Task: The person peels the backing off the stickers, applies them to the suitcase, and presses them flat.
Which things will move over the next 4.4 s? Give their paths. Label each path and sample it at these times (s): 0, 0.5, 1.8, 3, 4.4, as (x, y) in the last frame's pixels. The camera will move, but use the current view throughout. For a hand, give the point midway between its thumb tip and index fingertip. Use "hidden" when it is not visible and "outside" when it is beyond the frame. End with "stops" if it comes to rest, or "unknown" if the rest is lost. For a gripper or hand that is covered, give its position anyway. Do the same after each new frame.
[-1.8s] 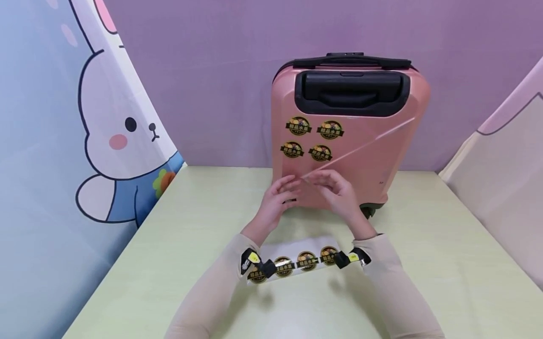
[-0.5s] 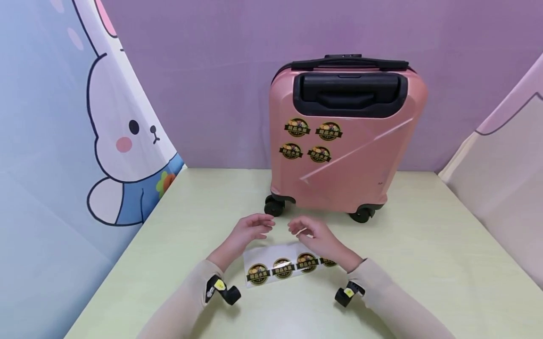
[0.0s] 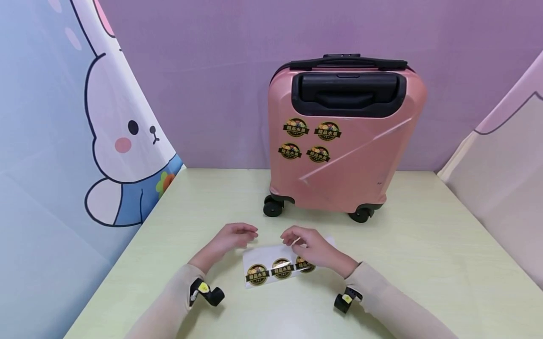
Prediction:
white sticker backing sheet: (289, 259) (289, 259) (298, 251) (316, 235) (321, 228)
round black and gold sticker: (257, 275) (257, 275) (263, 262) (284, 243) (293, 235)
round black and gold sticker: (282, 268) (282, 268) (288, 261) (304, 243) hidden
left hand: (253, 233) (241, 245) (251, 244) (272, 225) (282, 222)
right hand: (286, 243) (283, 249) (276, 261) (282, 242) (287, 234)

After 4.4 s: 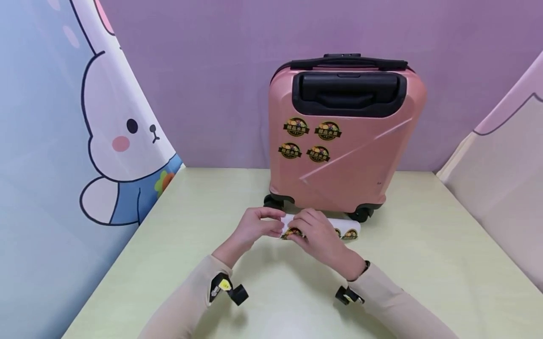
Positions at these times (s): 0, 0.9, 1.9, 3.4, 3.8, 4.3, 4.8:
right hand: (287, 234) (287, 235) (291, 232) (295, 230) (296, 231) stops

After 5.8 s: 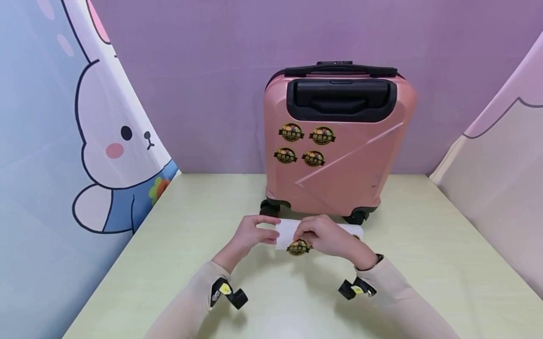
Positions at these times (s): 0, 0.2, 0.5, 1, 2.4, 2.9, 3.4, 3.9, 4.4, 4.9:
white sticker backing sheet: (319, 236) (319, 237) (317, 243) stops
round black and gold sticker: (299, 247) (299, 246) (299, 246) (300, 240) (303, 226) (303, 220) (301, 220) (301, 217) (299, 212) (294, 202)
left hand: (278, 229) (277, 230) (275, 233) (273, 237) (277, 219) (286, 219) (288, 221) (288, 219) (287, 213) (283, 205)
right hand: (297, 240) (298, 240) (299, 238) (300, 232) (304, 218) (302, 212) (300, 211) (300, 208) (299, 199) (299, 189)

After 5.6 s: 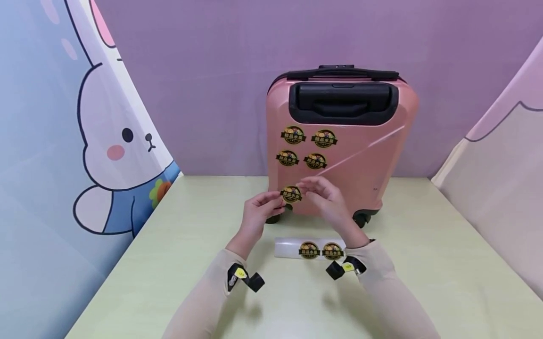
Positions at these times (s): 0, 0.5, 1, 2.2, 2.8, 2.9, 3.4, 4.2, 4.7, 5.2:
round black and gold sticker: (291, 194) (288, 188) (284, 185) (284, 178) stops
left hand: (280, 197) (275, 195) (273, 193) (273, 190) (272, 190) (272, 190) (271, 191) (267, 194) stops
right hand: (302, 187) (299, 188) (294, 185) (291, 185) (292, 185) (292, 185) (295, 183) (287, 190) (282, 181) (272, 187)

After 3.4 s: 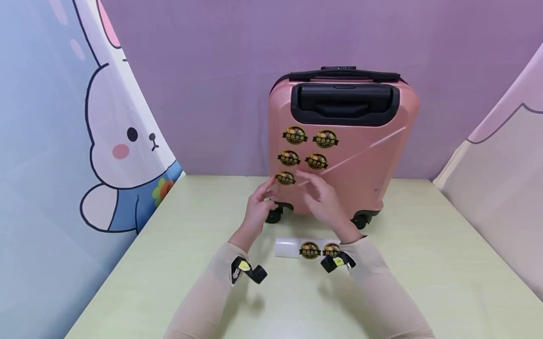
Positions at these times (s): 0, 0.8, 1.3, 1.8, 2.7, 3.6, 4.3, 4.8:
left hand: (273, 191) (269, 194) (268, 194) (267, 195) (271, 204) (282, 222) (297, 232) (299, 240)
right hand: (297, 183) (288, 190) (283, 181) (274, 187) (287, 200) (302, 221) (310, 234) (311, 240)

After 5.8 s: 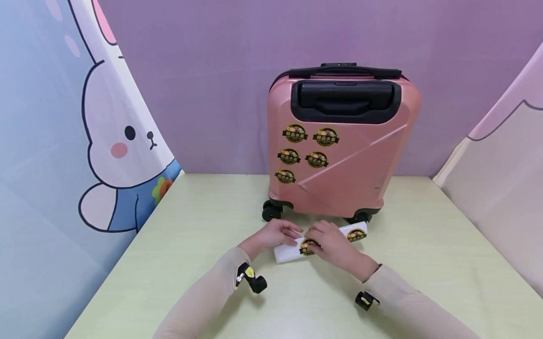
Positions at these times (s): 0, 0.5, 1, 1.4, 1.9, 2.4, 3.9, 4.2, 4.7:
white sticker backing sheet: (322, 242) (318, 241) (316, 239) (316, 246) (316, 246) (316, 247) (314, 250) (314, 251) (316, 261)
right hand: (305, 244) (303, 244) (305, 243) (305, 246) (306, 247) (308, 246) (309, 245) (310, 241) (311, 232)

